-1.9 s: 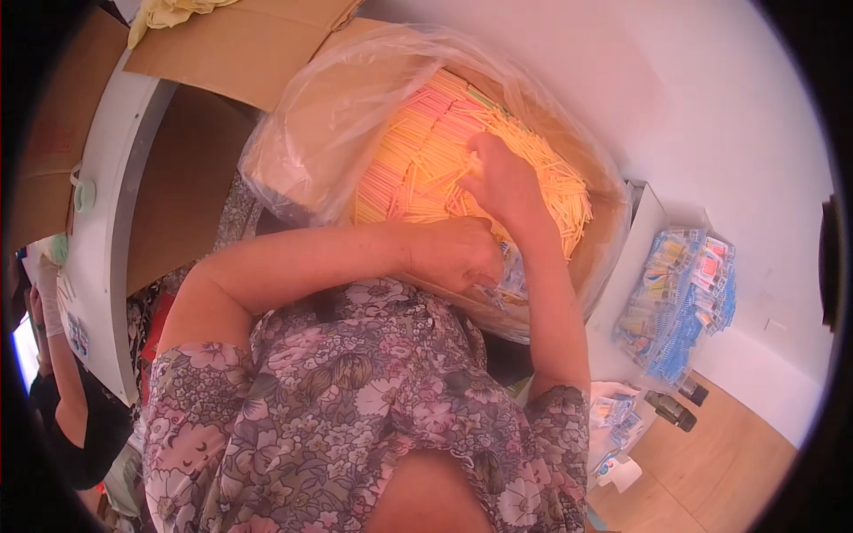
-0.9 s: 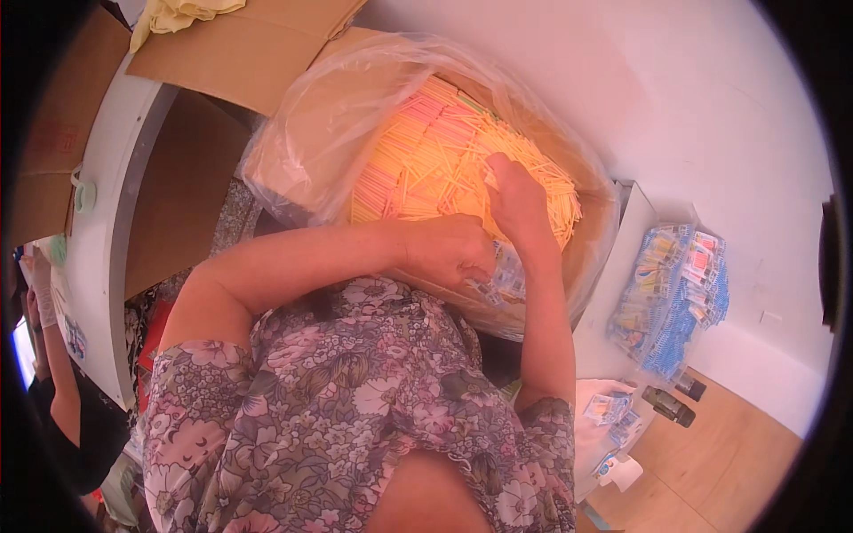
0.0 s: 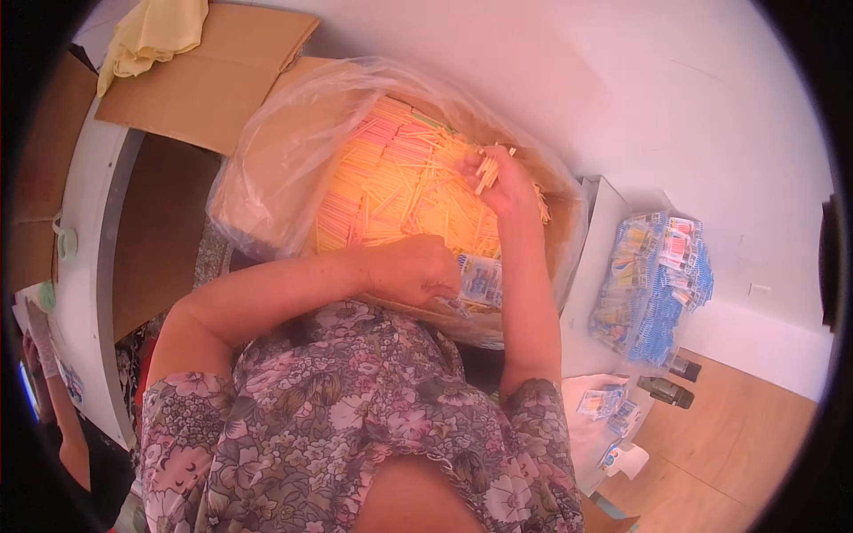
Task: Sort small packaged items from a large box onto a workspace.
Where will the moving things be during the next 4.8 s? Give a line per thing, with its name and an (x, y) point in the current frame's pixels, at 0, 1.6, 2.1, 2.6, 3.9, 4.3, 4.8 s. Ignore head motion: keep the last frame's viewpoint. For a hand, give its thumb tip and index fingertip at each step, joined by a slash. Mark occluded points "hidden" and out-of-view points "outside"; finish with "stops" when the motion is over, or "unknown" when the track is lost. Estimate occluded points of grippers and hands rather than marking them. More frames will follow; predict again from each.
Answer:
small blue and clear packet: (476, 278) (491, 297) (498, 289) (496, 264) (497, 269) (485, 281) (501, 277)
bunch of yellow sticks: (489, 171) (500, 241) (520, 265) hidden (548, 303) (539, 285) (540, 287)
left hand: (444, 298)/(441, 293) (487, 285)/(490, 285) (483, 290)/(494, 283) (478, 247)/(482, 250) (476, 253)/(483, 246) (478, 259)/(479, 261) (479, 260)/(486, 256)
right hand: (482, 147)/(474, 153) (518, 221)/(497, 219) (506, 252)/(509, 255) (487, 271)/(495, 272) (548, 272)/(548, 283) (539, 257)/(540, 265) (540, 256)/(541, 265)

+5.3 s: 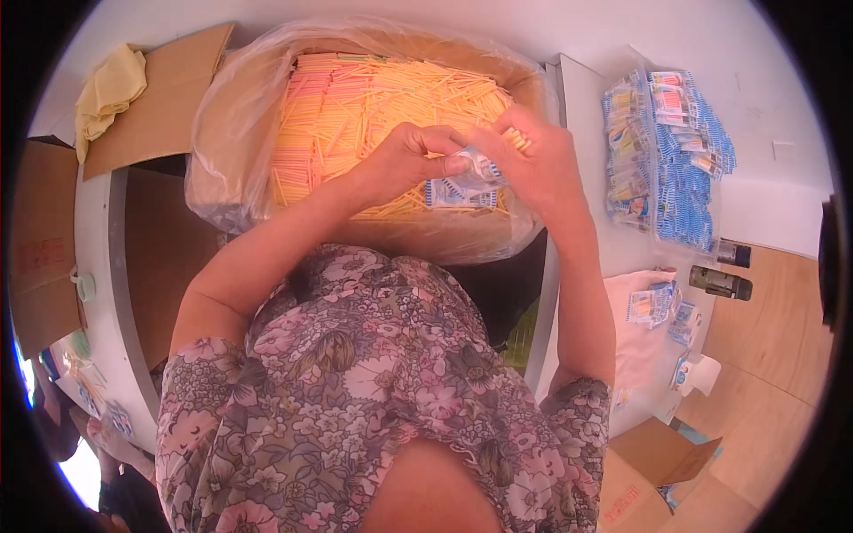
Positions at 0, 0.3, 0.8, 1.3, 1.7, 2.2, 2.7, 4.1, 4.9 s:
small blue and clear packet: (476, 171) (503, 168) (632, 329) (632, 319) stops
small blue and clear packet: hidden hidden (470, 182) (467, 172) (428, 186) (404, 183) (401, 174) (446, 168) (454, 164)
bunch of pink sticks: hidden hidden hidden hidden hidden hidden (346, 96) (499, 146) (514, 170)
left hand: (465, 166)/(474, 168) (482, 170)/(491, 174) (451, 185)/(456, 161) (456, 162)/(456, 155) (415, 187)/(410, 182) (389, 185)/(384, 182) (382, 180)/(380, 174) (441, 170)/(446, 170) (447, 159)/(453, 161)
right hand: (486, 136)/(501, 140) (511, 170)/(532, 145) (637, 322)/(646, 312) (586, 255)/(599, 245) (429, 117)/(435, 119) (352, 97)/(354, 93) (363, 90)/(365, 85) (502, 129)/(501, 140) (465, 194)/(477, 195)

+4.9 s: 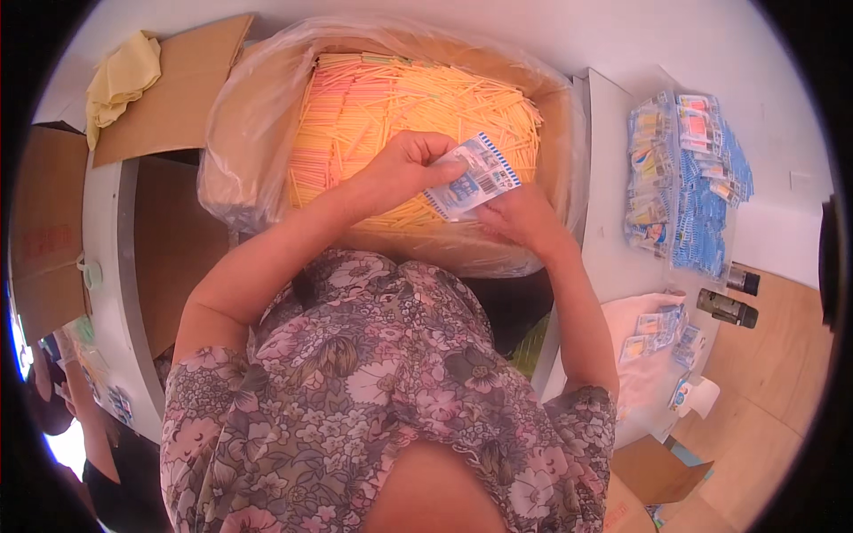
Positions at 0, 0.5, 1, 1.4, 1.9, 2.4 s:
small blue and clear packet: (472, 176) (476, 165) (478, 191) (476, 195) (475, 188) (631, 319)
bunch of pink sticks: (534, 186) (544, 206) (513, 197) (513, 200) (498, 174) hidden
left hand: (465, 171)/(472, 172) (463, 166)/(467, 167) (460, 194)/(466, 188) (458, 203)/(466, 195) (467, 187)/(473, 188) (488, 200)/(487, 176)
right hand: (481, 205)/(493, 206) (542, 163)/(544, 178) (504, 154)/(513, 171) (496, 156)/(510, 176) (491, 161)/(502, 156) (642, 313)/(651, 302)

